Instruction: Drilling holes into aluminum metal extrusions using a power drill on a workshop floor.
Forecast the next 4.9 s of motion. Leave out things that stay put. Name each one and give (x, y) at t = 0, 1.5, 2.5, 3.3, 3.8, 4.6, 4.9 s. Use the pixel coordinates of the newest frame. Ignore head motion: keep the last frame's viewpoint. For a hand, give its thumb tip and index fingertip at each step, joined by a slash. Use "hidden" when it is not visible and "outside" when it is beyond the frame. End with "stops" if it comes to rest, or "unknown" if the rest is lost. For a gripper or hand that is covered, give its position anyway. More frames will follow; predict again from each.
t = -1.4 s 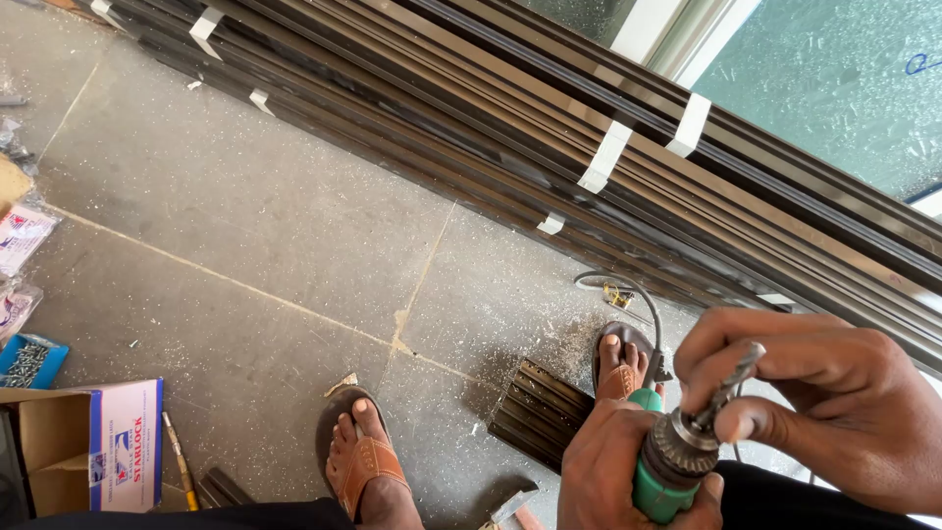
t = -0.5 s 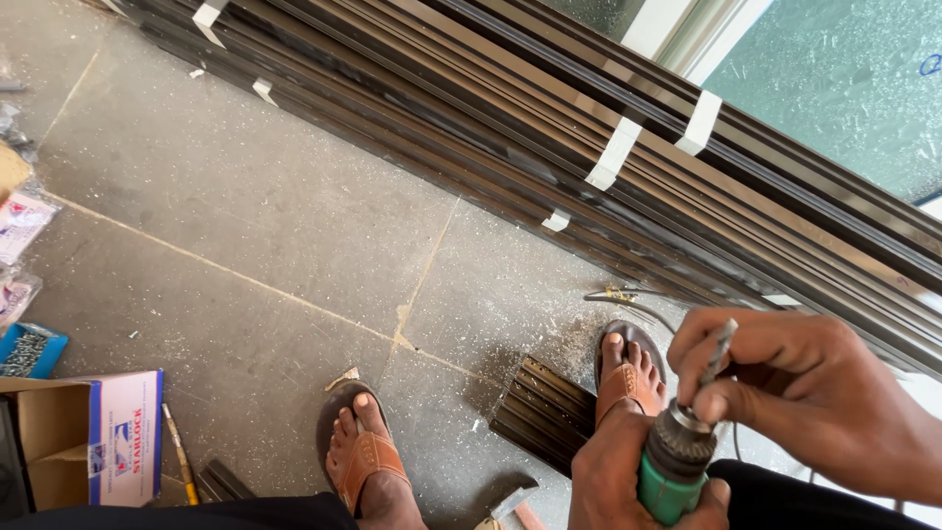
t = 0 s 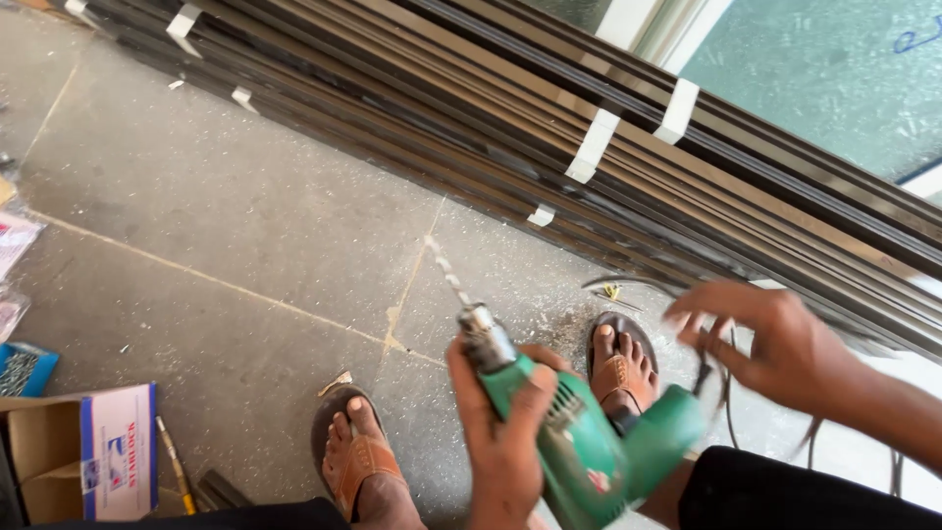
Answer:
green power drill: (567, 434) (576, 418) (603, 412) (597, 410) (626, 414) (645, 420) (638, 414)
chuck key with yellow tape: (612, 294) hidden (651, 348) (627, 352) (633, 347) (669, 355) (659, 347)
steel twist drill bit: (447, 271) (564, 283) (617, 303) (609, 310) (613, 311) (643, 310) (627, 307)
left hand: (545, 375)/(493, 323) (595, 382)/(549, 316) (632, 402)/(588, 325) (623, 410)/(563, 361) (649, 435)/(579, 338) (667, 426)/(611, 337) (656, 405)/(619, 334)

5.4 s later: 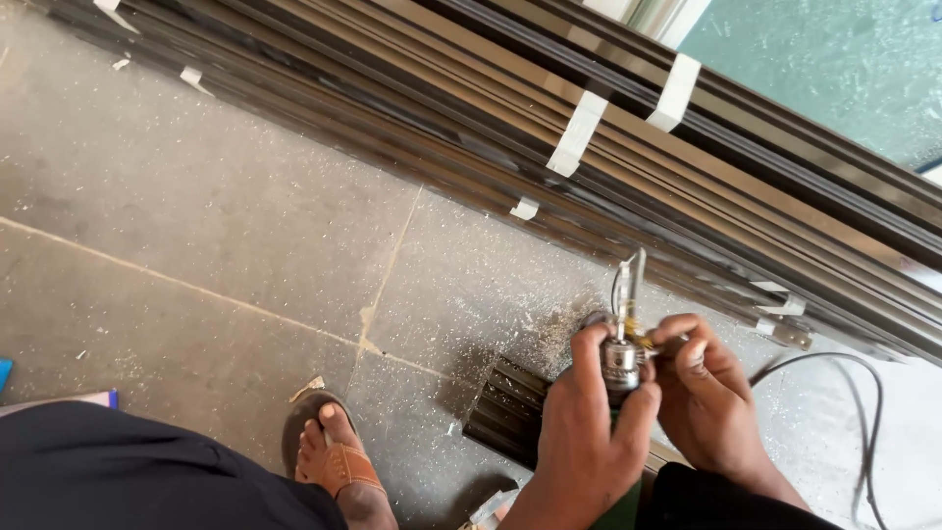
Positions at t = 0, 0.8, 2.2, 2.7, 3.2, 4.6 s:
green power drill: (618, 405) (644, 405) (632, 406) (632, 409) (634, 411) (590, 394)
chuck key with yellow tape: (652, 344) (677, 345) (664, 361) (665, 366) (667, 370) (612, 338)
steel twist drill bit: (623, 299) (652, 304) (647, 320) (649, 326) (651, 329) (594, 286)
left hand: (650, 379)/(617, 334) (677, 371)/(632, 339) (671, 386)/(629, 349) (673, 387)/(626, 345) (676, 388)/(629, 355) (616, 354)/(587, 364)
right hand: (692, 338)/(660, 344) (716, 338)/(692, 363) (683, 352)/(670, 389) (685, 366)/(662, 371) (692, 372)/(670, 384) (627, 300)/(624, 361)

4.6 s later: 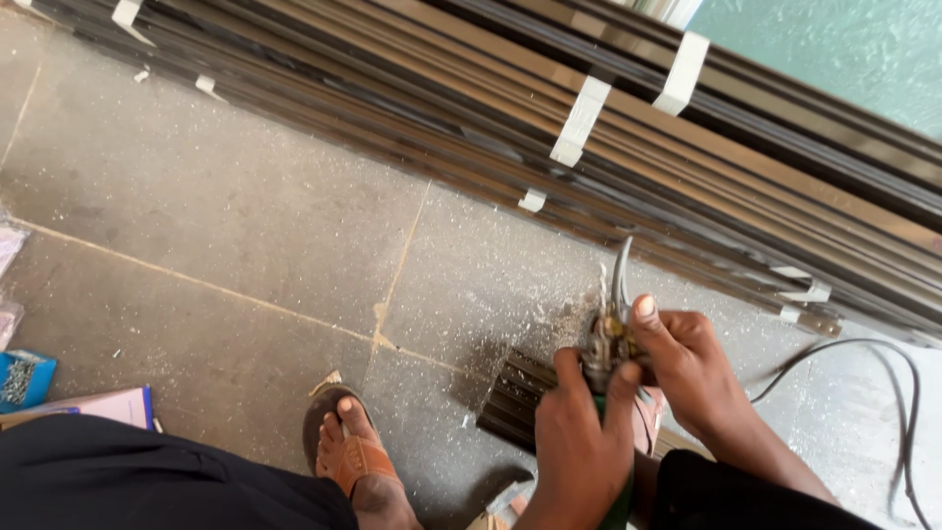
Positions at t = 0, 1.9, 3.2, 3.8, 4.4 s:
green power drill: (602, 400) (613, 417) (628, 412) (640, 414) (624, 411)
chuck key with yellow tape: (626, 342) (385, 315) stops
steel twist drill bit: (603, 290) hidden hidden (521, 385) (507, 390)
left hand: (627, 360)/(599, 369) (556, 397)/(581, 361) (555, 369)/(585, 354) (573, 381)/(604, 373) (552, 380)/(583, 376)

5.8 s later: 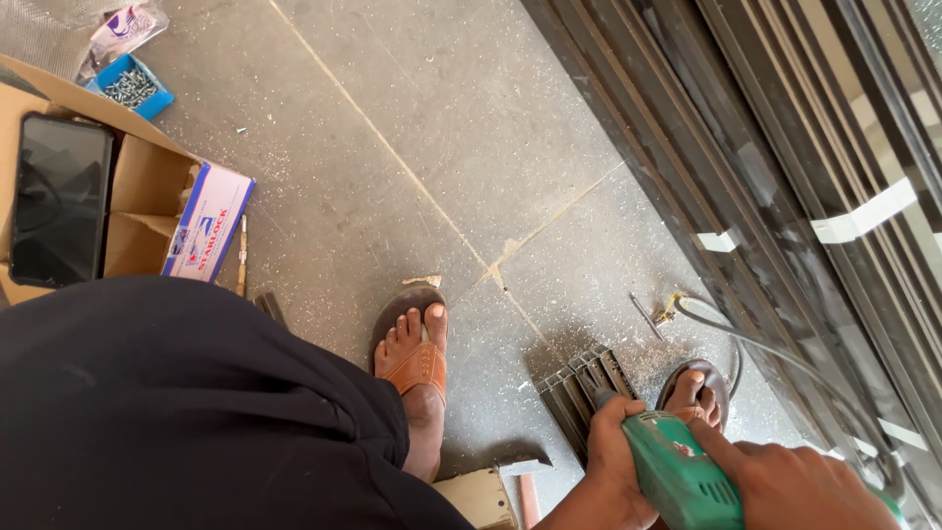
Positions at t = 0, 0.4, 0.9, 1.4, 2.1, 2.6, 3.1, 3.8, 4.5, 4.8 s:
green power drill: (677, 468) (677, 469) (709, 468) (695, 462) (705, 463) (705, 464) (691, 466) stops
left hand: (635, 402)/(689, 413) (638, 409)/(675, 421) (662, 400)/(701, 386) (640, 397)/(673, 404) (648, 402)/(680, 410) (650, 402)/(681, 413) (665, 413)/(670, 426) (661, 415)/(674, 429) (662, 411)/(679, 421) (659, 410)/(676, 418)
right hand: (731, 490)/(692, 417) (728, 493)/(694, 427) (753, 510)/(728, 433) (740, 504)/(703, 417) (752, 500)/(721, 424) (753, 506)/(720, 421) (739, 493)/(701, 421) (732, 505)/(695, 417) (738, 495)/(691, 414) (734, 494)/(689, 414)

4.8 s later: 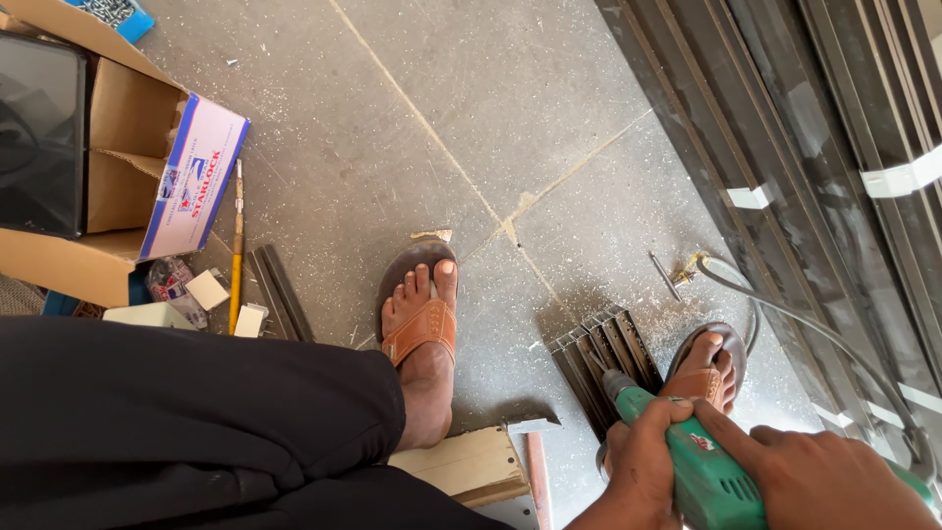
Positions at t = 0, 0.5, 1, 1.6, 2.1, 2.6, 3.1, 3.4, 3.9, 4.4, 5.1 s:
green power drill: (704, 464) (699, 462) (692, 463) (695, 455) (696, 454) (713, 450) (714, 448) (716, 450) (708, 452) (691, 452) (690, 456)
steel twist drill bit: (598, 362) (594, 362) (595, 362) (589, 360) (581, 356) (576, 354) (579, 351) (582, 352) (582, 352) (589, 351) (594, 359)
left hand: (679, 403)/(695, 410) (672, 404)/(693, 406) (665, 403)/(697, 406) (663, 395)/(681, 398) (665, 396)/(682, 396) (690, 400)/(693, 395) (687, 399)/(691, 397) (686, 395)/(687, 392) (676, 396)/(680, 398) (668, 394)/(683, 400) (672, 410)/(691, 400)
right hand: (748, 493)/(706, 406) (749, 489)/(702, 406) (741, 516)/(692, 400) (753, 526)/(691, 396) (749, 486)/(689, 392) (758, 486)/(714, 389) (766, 482)/(713, 390) (764, 478)/(715, 390) (762, 482)/(703, 390) (731, 480)/(692, 393) (730, 476)/(697, 405)

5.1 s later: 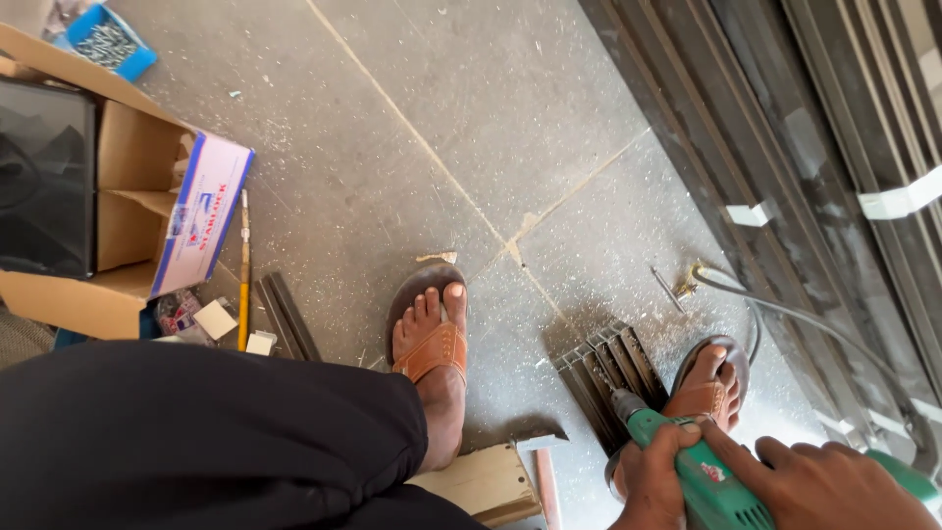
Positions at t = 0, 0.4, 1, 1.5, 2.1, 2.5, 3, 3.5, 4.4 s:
green power drill: (706, 477) (703, 466) (671, 442) (725, 445) (799, 482) outside outside outside (707, 515)
chuck key with yellow tape: (679, 289) (679, 289) (679, 289) (679, 289) (679, 289) (679, 289) (678, 296) (661, 282) (848, 485)
steel twist drill bit: (603, 380) (600, 388) (583, 375) (602, 373) (646, 371) (715, 366) (820, 422) (780, 399) (754, 339)
left hand: (684, 430)/(703, 419) (671, 413)/(689, 416) (650, 405)/(669, 401) (515, 326)/(518, 319) (734, 431)/(731, 396) (731, 411)/(771, 445) outside/(803, 529) (785, 519)/(773, 486) (766, 448)/(754, 434)
right hand: (749, 496)/(710, 423) (777, 501)/(705, 413) (743, 482)/(690, 426) (793, 488)/(734, 418) outside/(813, 430) outside/(847, 510) (692, 335)/(704, 309) (668, 326)/(689, 292) outside/(910, 528)

